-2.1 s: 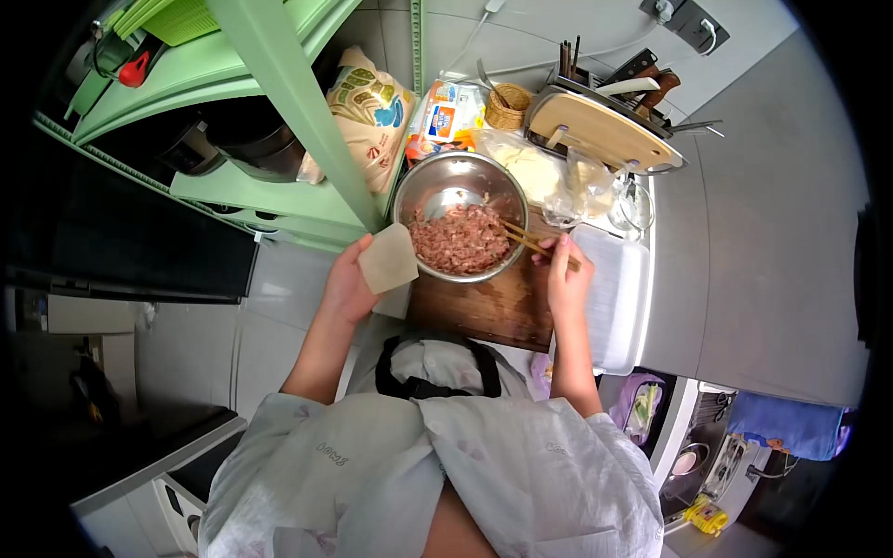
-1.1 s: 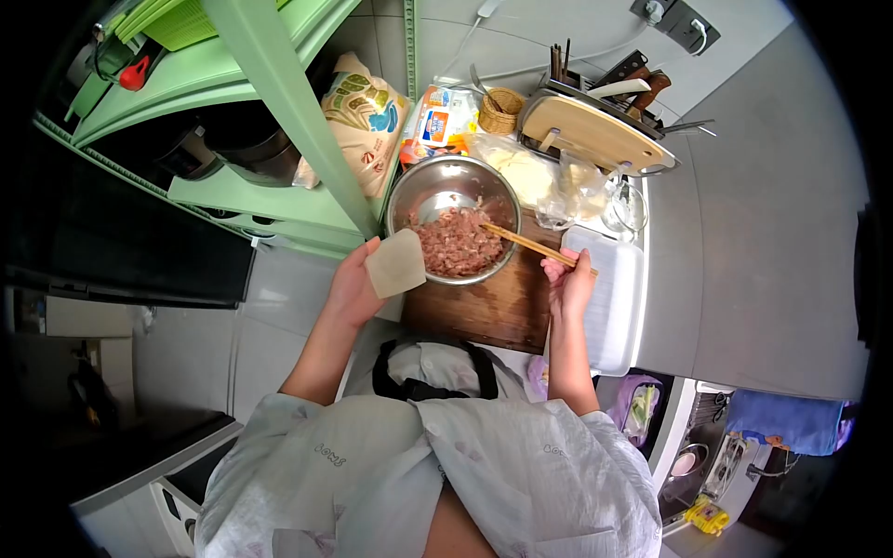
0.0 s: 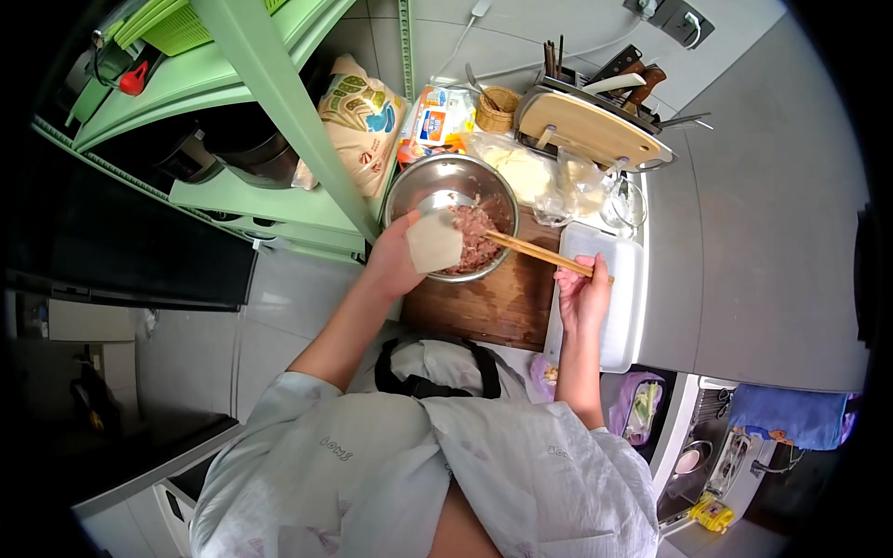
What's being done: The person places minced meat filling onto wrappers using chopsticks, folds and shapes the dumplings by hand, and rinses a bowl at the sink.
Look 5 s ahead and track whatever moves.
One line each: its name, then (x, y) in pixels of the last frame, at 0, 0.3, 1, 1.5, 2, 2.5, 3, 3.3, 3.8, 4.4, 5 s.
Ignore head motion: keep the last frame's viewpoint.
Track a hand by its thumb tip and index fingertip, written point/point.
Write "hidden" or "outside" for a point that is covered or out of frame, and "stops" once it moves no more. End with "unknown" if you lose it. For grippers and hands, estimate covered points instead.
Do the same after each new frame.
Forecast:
square dumpling wrapper: (434, 241) (450, 237) (438, 231) (447, 245) (448, 248) (431, 260) (469, 267) (521, 306) (530, 438) (589, 551) outside
pair of wooden chopsticks: (546, 255) (530, 268) (513, 282) (516, 287) (527, 284) (497, 253) (507, 278) (507, 278) (507, 278) hidden hidden
dollop of minced meat: (477, 233) (446, 236) (434, 236) (442, 245) (447, 252) (429, 261) (469, 269) (522, 308) (528, 440) (587, 552) outside
left hand: (414, 215)/(444, 213) (423, 212)/(454, 211) (412, 208)/(444, 204) (428, 214)/(464, 216) (423, 218)/(459, 216) (407, 232)/(442, 233) (448, 227)/(489, 237) (519, 261)/(554, 286) (555, 401)/(564, 436) (615, 537)/(606, 551) (635, 547)/(625, 557)
right hand: (604, 256)/(579, 259) (594, 267)/(559, 276) (579, 302)/(554, 308) (591, 292)/(554, 303) (598, 293)/(561, 302) (522, 254)/(513, 258) (558, 303)/(558, 291) (590, 344)/(599, 331) (519, 488)/(531, 487) outside (553, 552)/(545, 554)

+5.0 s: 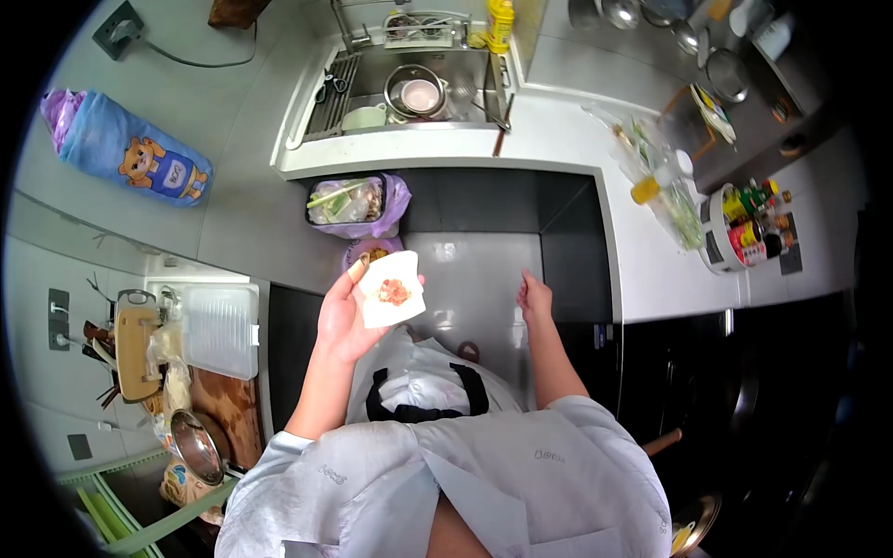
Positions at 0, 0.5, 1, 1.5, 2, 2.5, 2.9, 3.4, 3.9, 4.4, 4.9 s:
square dumpling wrapper: (391, 289) (308, 169) (305, 118) (312, 102) (318, 99) (307, 102) (308, 108) (303, 110) (300, 119) (295, 117) (294, 113)
small pink bowl: (420, 95) (420, 95) (420, 95) (420, 95) (420, 95) (419, 99) (396, 80) (393, 64) (394, 68) (413, 60) (400, 72)
dollop of minced meat: (393, 292) (310, 170) (307, 117) (313, 102) (319, 99) (308, 102) (309, 108) (304, 110) (301, 119) (296, 116) (295, 113)
left hand: (359, 263)/(402, 255) (281, 156)/(315, 145) (279, 117)/(304, 106) (285, 104)/(307, 97) (292, 99)/(314, 93) (282, 104)/(306, 96) (283, 110)/(304, 101) (277, 112)/(300, 102) (274, 123)/(295, 111) (268, 121)/(291, 108) (268, 117)/(291, 103)
right hand: (523, 271)/(524, 283) (452, 133)/(452, 130) (418, 72)/(420, 72) (366, 37)/(364, 28) (416, 81)/(417, 79) (420, 86)/(420, 82) (405, 68)/(403, 69) (402, 50)/(394, 66) (393, 50)/(398, 56) (412, 45)/(421, 46) (413, 58)/(406, 72)

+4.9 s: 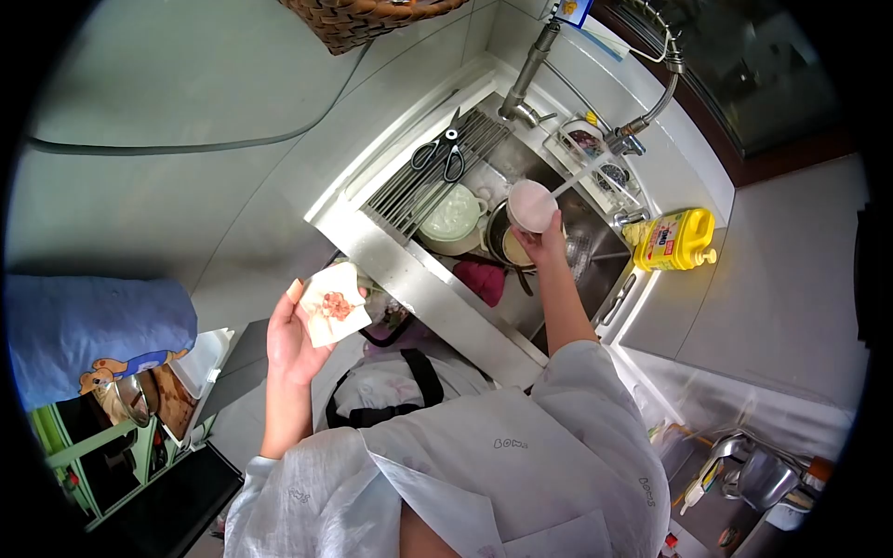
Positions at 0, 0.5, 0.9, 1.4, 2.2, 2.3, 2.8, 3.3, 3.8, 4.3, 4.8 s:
square dumpling wrapper: (333, 304) (324, 310) (321, 315) (325, 322) (226, 455) (215, 472) (191, 491) (144, 465) (119, 428) (117, 428) (109, 426)
small pink bowl: (532, 206) (519, 204) (520, 112) (525, 96) (354, 312) (291, 347) (151, 394) (143, 367) (120, 392) stops
dollop of minced meat: (335, 306) (325, 312) (322, 316) (327, 323) (227, 455) (216, 473) (193, 492) (145, 465) (120, 428) (118, 429) (110, 426)
left hand: (295, 281)/(341, 268) (286, 288)/(330, 273) (282, 294)/(324, 277) (288, 306)/(326, 289) (203, 448)/(215, 432) (195, 467)/(203, 451) (181, 493)/(179, 477) (138, 470)/(135, 452) (109, 424)/(110, 410) (105, 421)/(107, 410) (102, 424)/(100, 407)
right hand: (559, 209)/(538, 209) (547, 205)/(525, 203) (551, 113)/(530, 112) (553, 95)/(532, 95) (394, 298)/(392, 289) (327, 335)/(331, 325) (166, 387)/(167, 377) (158, 363)/(158, 353) (136, 381)/(135, 371) (132, 378)/(136, 367) (104, 427)/(99, 419)

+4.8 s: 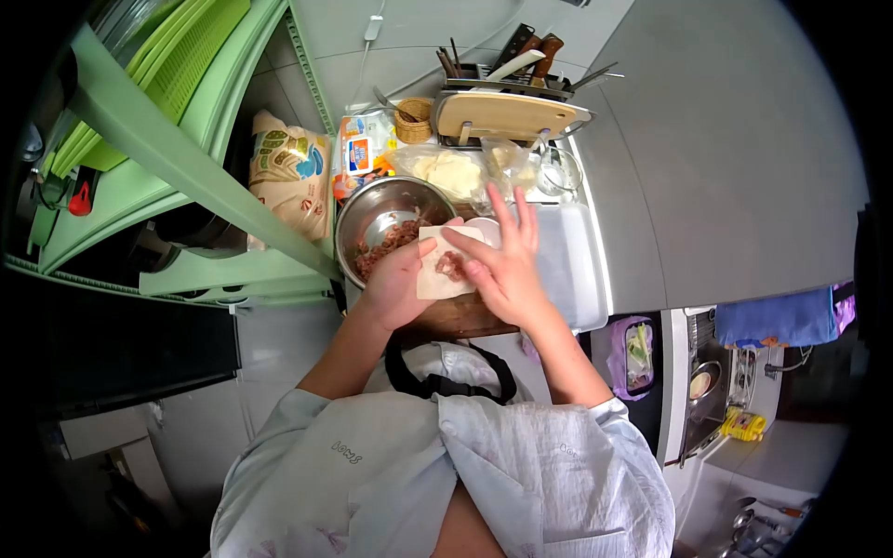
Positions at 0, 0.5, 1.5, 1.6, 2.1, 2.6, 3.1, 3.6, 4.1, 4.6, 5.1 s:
square dumpling wrapper: (446, 262) (451, 253) (444, 229) (448, 228) (440, 225) (435, 221) (439, 221) (434, 223) (437, 224) (470, 247) (469, 254)
dollop of minced meat: (449, 264) (451, 253) (444, 232) (449, 229) (441, 224) (437, 222) (442, 220) (435, 224) (440, 225) (468, 250) hidden
left hand: (431, 242)/(462, 224) (419, 224)/(455, 216) (406, 203)/(448, 191) (414, 201)/(454, 187) (399, 199)/(436, 178) (395, 201)/(434, 186) (401, 199)/(436, 176) (394, 201)/(433, 178) (400, 201)/(436, 180) (436, 209)/(481, 211) (483, 271)/(497, 252)
right hand: (465, 259)/(453, 235) (501, 266)/(490, 246) (508, 230)/(499, 223) (478, 250)/(472, 226) (490, 237)/(493, 240) (492, 253)/(496, 253) (482, 272)/(481, 244) (492, 250)/(493, 245) (489, 272)/(481, 246) (505, 258)/(509, 250) (481, 250)/(484, 242)

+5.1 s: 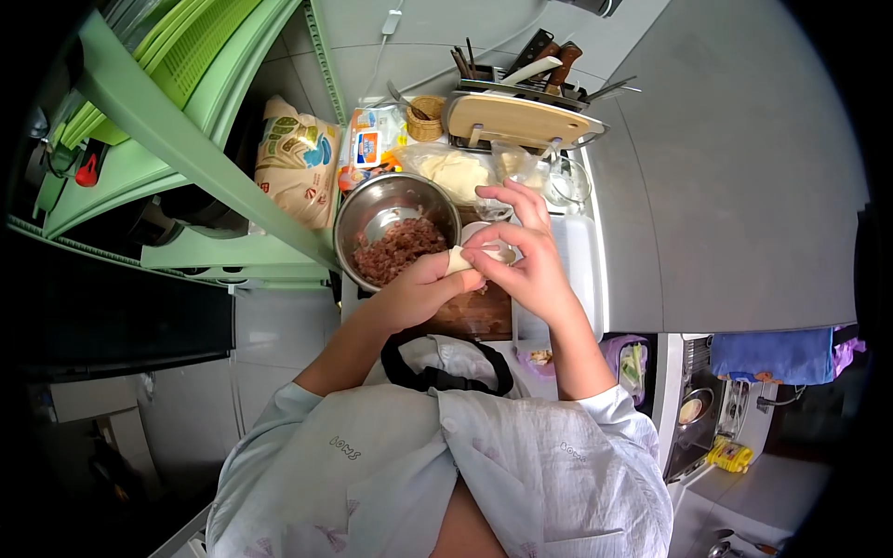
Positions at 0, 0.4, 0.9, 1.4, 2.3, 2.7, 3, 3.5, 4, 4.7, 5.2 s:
square dumpling wrapper: (462, 259) (470, 266) (476, 256) (476, 257) (464, 259) (473, 271) (469, 271) (466, 269) (461, 280) (456, 250) (434, 257)
left hand: (474, 278)/(492, 259) (475, 284)/(493, 273) (465, 260)/(477, 251) (462, 256)/(471, 254) (446, 241)/(461, 244) (476, 254)/(487, 255) (460, 270)/(468, 269) (442, 274)/(446, 282) (458, 294)/(466, 260) (442, 240)/(452, 241) (423, 246)/(430, 243)
right hand: (473, 256)/(478, 248) (478, 270)/(478, 257) (483, 271)/(486, 257) (478, 269)/(478, 265) (499, 267)/(497, 263) (480, 274)/(486, 257) (483, 270)/(487, 263) (484, 267)/(487, 261) (486, 285)/(489, 274) (540, 339)/(538, 336) (575, 416)/(569, 402)

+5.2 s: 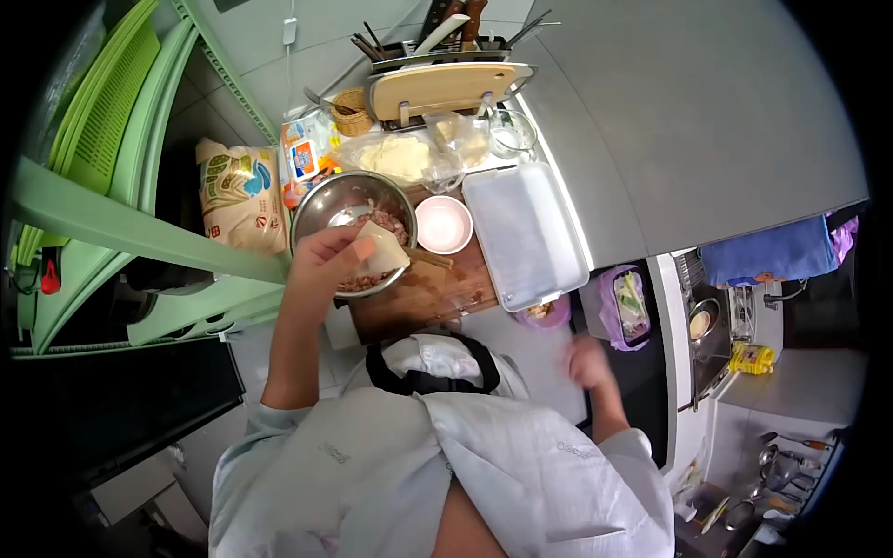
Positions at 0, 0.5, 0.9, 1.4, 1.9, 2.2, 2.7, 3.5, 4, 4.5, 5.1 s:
square dumpling wrapper: (382, 250) (380, 243) (412, 250) (441, 257) (473, 300) (471, 279) (483, 230) (459, 213) (465, 209) (465, 223) (461, 226)
left hand: (367, 242)/(374, 237) (361, 238)/(367, 232) (394, 244)/(402, 240) (436, 251)/(440, 247) (454, 315)/(460, 300) (446, 296)/(457, 273) (458, 247)/(462, 231) (444, 220)/(447, 208) (454, 226)/(457, 213) (445, 219)/(456, 209) (447, 221)/(456, 206)
right hand: (582, 363)/(573, 350) (565, 378)/(573, 367) (630, 349)/(610, 335) (545, 354)/(544, 342) (497, 309)/(493, 289) (509, 288)/(511, 276) (519, 237)/(522, 224) (485, 225)/(472, 214) (479, 220)/(471, 212) (480, 224)/(474, 225) (487, 230)/(478, 226)

